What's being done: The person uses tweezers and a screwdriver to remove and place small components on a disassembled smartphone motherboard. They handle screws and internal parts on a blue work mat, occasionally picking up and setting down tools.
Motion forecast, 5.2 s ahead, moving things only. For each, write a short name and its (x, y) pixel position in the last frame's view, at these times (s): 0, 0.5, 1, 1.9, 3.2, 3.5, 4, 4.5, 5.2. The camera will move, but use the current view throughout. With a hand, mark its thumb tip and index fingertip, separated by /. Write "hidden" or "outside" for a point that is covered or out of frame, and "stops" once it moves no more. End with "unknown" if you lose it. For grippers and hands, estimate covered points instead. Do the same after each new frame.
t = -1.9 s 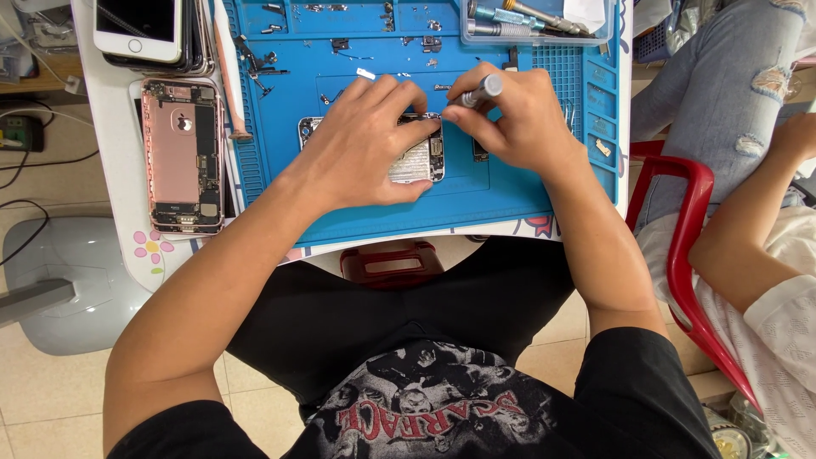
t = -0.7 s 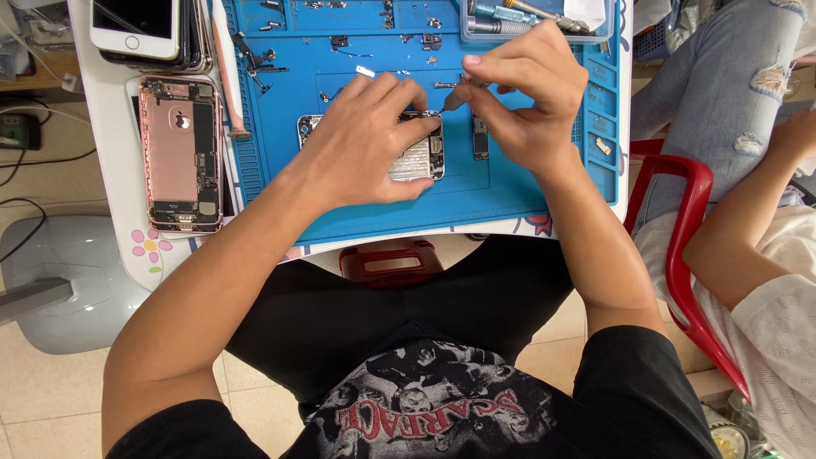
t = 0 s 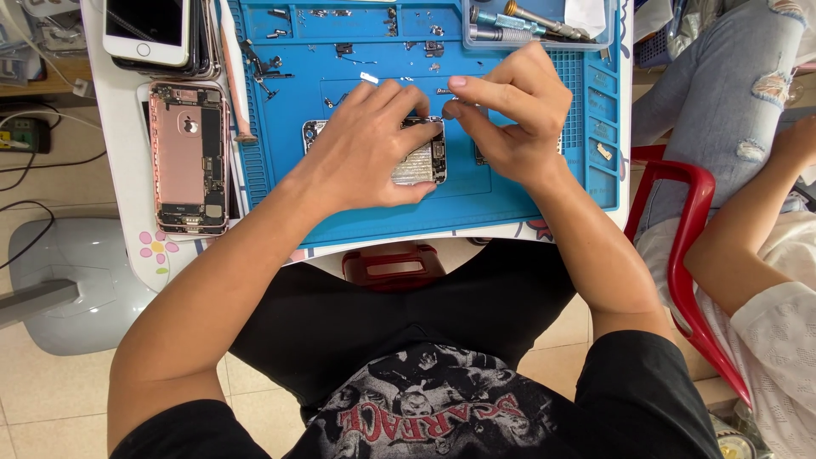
silver precision screwdriver: (458, 102) (455, 102) (456, 104) (458, 104) outside stops
curved metal tweezers: hidden hidden hidden hidden (556, 152) (556, 152) (556, 152) (574, 147) (600, 189)
left hand: (434, 186)/(433, 131) (435, 185)/(435, 130) (434, 186)/(435, 131) (435, 187)/(436, 130) (433, 186)/(435, 127) (431, 184)/(426, 137) (430, 185)/(425, 129) (419, 189)/(413, 139) (417, 181)/(419, 140)
right hand: (448, 96)/(457, 83) (463, 91)/(453, 80) (448, 102)/(456, 88) (453, 96)/(456, 88) (571, 12)/outside (569, 18)/(559, 1) (556, 127)/(581, 136) (574, 160)/(584, 164) (574, 178)/(576, 170)

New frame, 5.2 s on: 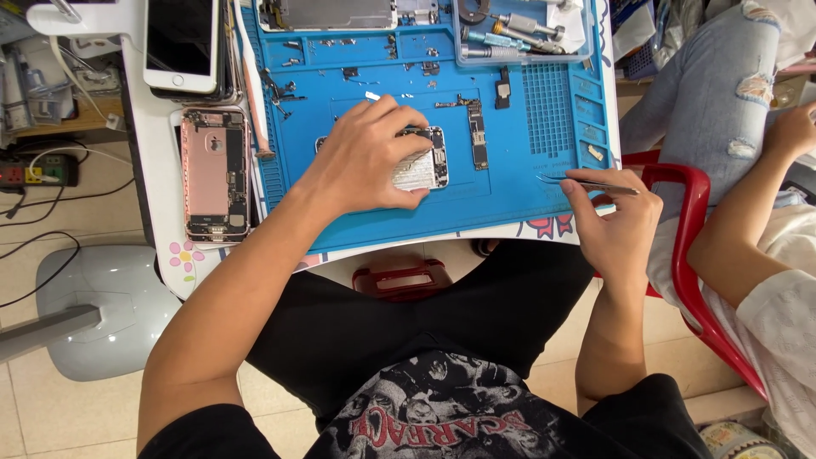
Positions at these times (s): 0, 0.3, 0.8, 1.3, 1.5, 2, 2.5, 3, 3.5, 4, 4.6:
curved metal tweezers: (592, 185) (576, 160) (559, 160) (562, 162) (552, 167) (484, 100) (505, 90) (501, 113) (505, 137) (499, 146) (485, 154)
left hand: (423, 189)/(423, 151) (424, 191)/(427, 146) (425, 191)/(428, 153) (431, 187)/(430, 151) (433, 159)/(433, 146) (419, 128)/(421, 134) (417, 123)/(420, 131) (414, 124)/(418, 132) (418, 117)/(422, 124) stops
right hand: (568, 179)/(569, 171) (549, 149)/(550, 149) (536, 150)/(536, 148) (539, 151)/(536, 153) (523, 154)/(521, 156) (454, 107)/(446, 115) (480, 92)/(471, 102) (468, 107)/(465, 104) (476, 127)/(472, 125) (462, 135)/(458, 135) (459, 134)/(445, 142)

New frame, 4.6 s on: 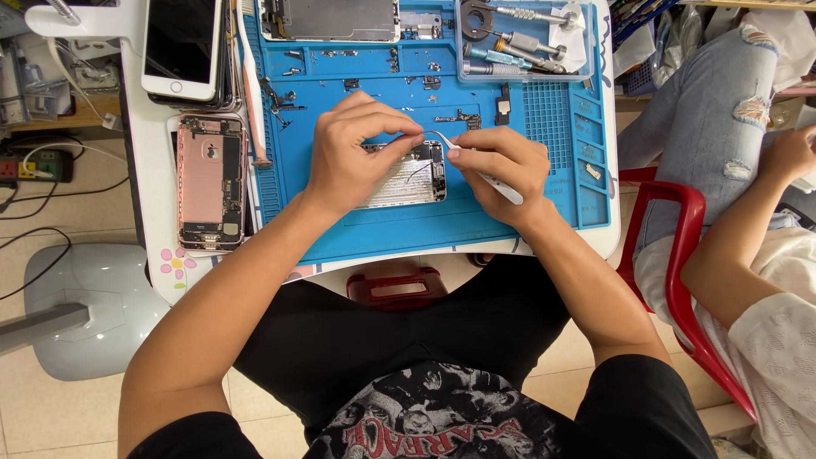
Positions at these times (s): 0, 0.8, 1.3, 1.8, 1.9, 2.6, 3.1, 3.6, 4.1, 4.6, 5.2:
curved metal tweezers: (482, 172) (475, 175) (475, 178) (477, 180) (477, 180) (475, 179) (475, 178) (487, 169) (495, 140) (479, 146) (476, 144)
left hand: (419, 130)/(421, 134) (420, 132)/(422, 135) (421, 134)/(423, 138) (421, 134)/(423, 138) (421, 135)/(423, 139) (420, 135)/(424, 137) (422, 134)/(424, 136) (433, 146)/(423, 142) (429, 166)/(423, 155) (421, 162)/(421, 157) (419, 162)/(419, 155)
right hand: (456, 149)/(443, 157) (455, 154)/(439, 161) (458, 156)/(439, 162) (458, 156)/(438, 166) (458, 155)/(438, 166) (460, 156)/(440, 165) (456, 154)/(440, 164) (453, 155)/(451, 156) (467, 141)/(462, 140) (452, 144)/(449, 148) (451, 142)/(447, 148)

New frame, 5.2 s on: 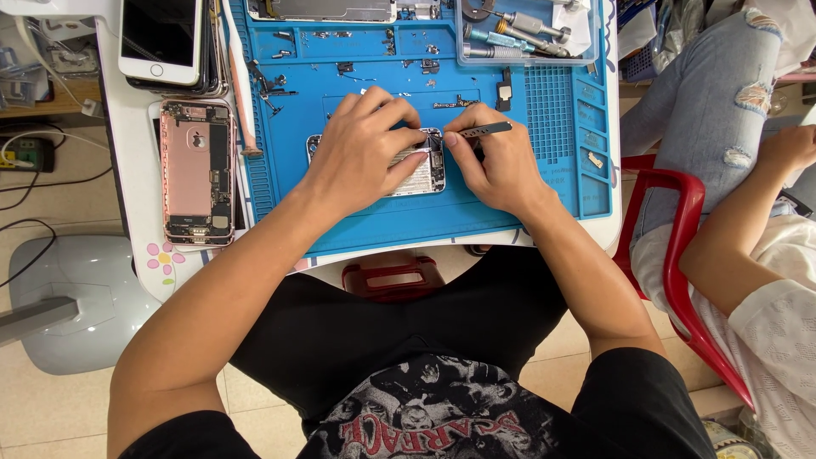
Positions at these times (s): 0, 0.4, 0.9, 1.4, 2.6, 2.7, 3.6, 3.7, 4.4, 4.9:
curved metal tweezers: (477, 131) (477, 131) (474, 134) (474, 133) (472, 135) (472, 135) (473, 136) (475, 137) (491, 126) (506, 144)
left hand: (417, 150)/(417, 143) (419, 150)/(417, 143) (426, 155)/(421, 135) (426, 156)/(421, 136) (426, 153)/(421, 135) (427, 153)/(420, 135) (427, 151)/(419, 137) (428, 153)/(420, 136) (420, 133)/(421, 146) (433, 129)/(426, 131)
right hand: (451, 129)/(447, 135) (451, 131)/(445, 134) (449, 135)/(448, 136) (450, 134)/(448, 136) (449, 137)/(447, 137) (449, 137)/(448, 138) (450, 138)/(448, 137) (449, 139)/(447, 138) (461, 130)/(454, 134) (472, 132)/(470, 129)

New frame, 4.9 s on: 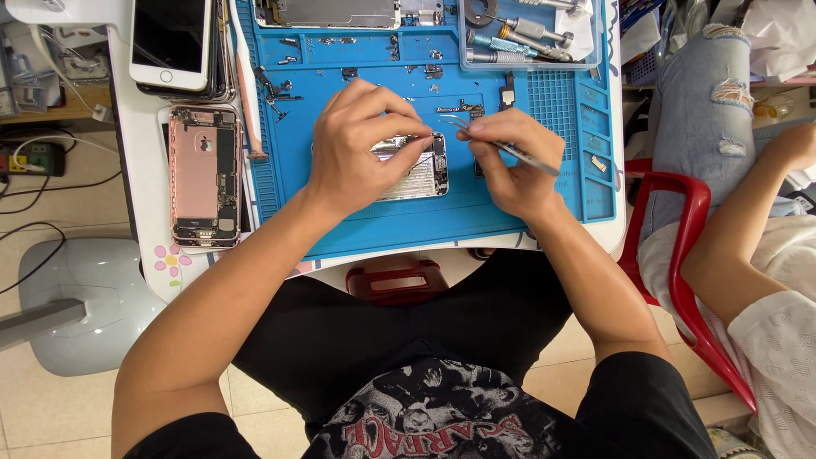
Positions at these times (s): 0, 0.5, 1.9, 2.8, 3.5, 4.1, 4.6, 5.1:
curved metal tweezers: (507, 148) (494, 160) (488, 164) (484, 129) (476, 134) (479, 132) (475, 133) (487, 137)
left hand: (436, 133)/(429, 134) (432, 130)/(427, 131) (434, 131)/(428, 130) (427, 155)/(421, 149) stops
right hand: (474, 136)/(472, 133) (461, 147)/(456, 151) (456, 149)/(451, 150) (465, 127)/(456, 142) (455, 133)/(449, 139) (458, 131)/(450, 139) (456, 133)/(450, 139) (464, 133)/(454, 138)

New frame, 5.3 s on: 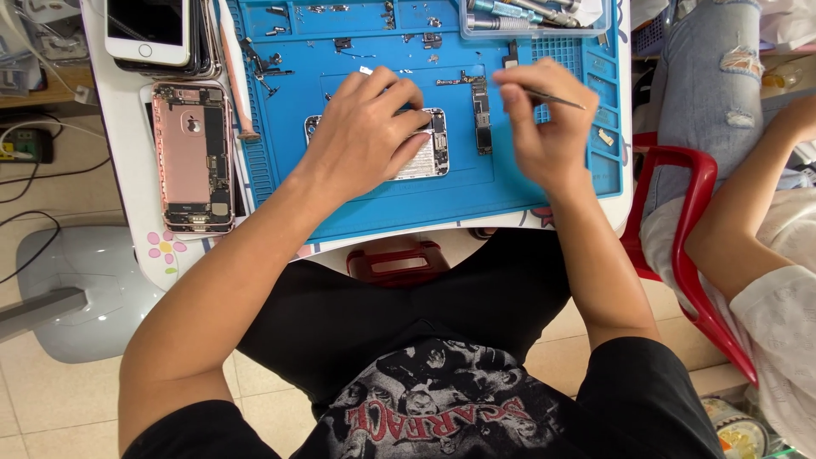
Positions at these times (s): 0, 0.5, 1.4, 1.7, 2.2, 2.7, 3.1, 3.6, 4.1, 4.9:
silver precision screwdriver: outside outside outside outside (569, 5) (500, 73) (493, 61) (470, 77) (468, 79) (462, 81)
curved metal tweezers: (542, 96) (565, 134) (557, 137) stops
left hand: (426, 134)/(423, 119) (443, 176)/(420, 123) (435, 171)/(425, 112) stops
right hand: (508, 85)/(494, 78) (567, 145)/(561, 120) (570, 3)/(568, 1) outside (550, 0)/(555, 4) (468, 95)/(478, 86) (475, 68)/(466, 77) (449, 87)/(451, 80) (447, 89)/(449, 81) (434, 85)/(442, 83)

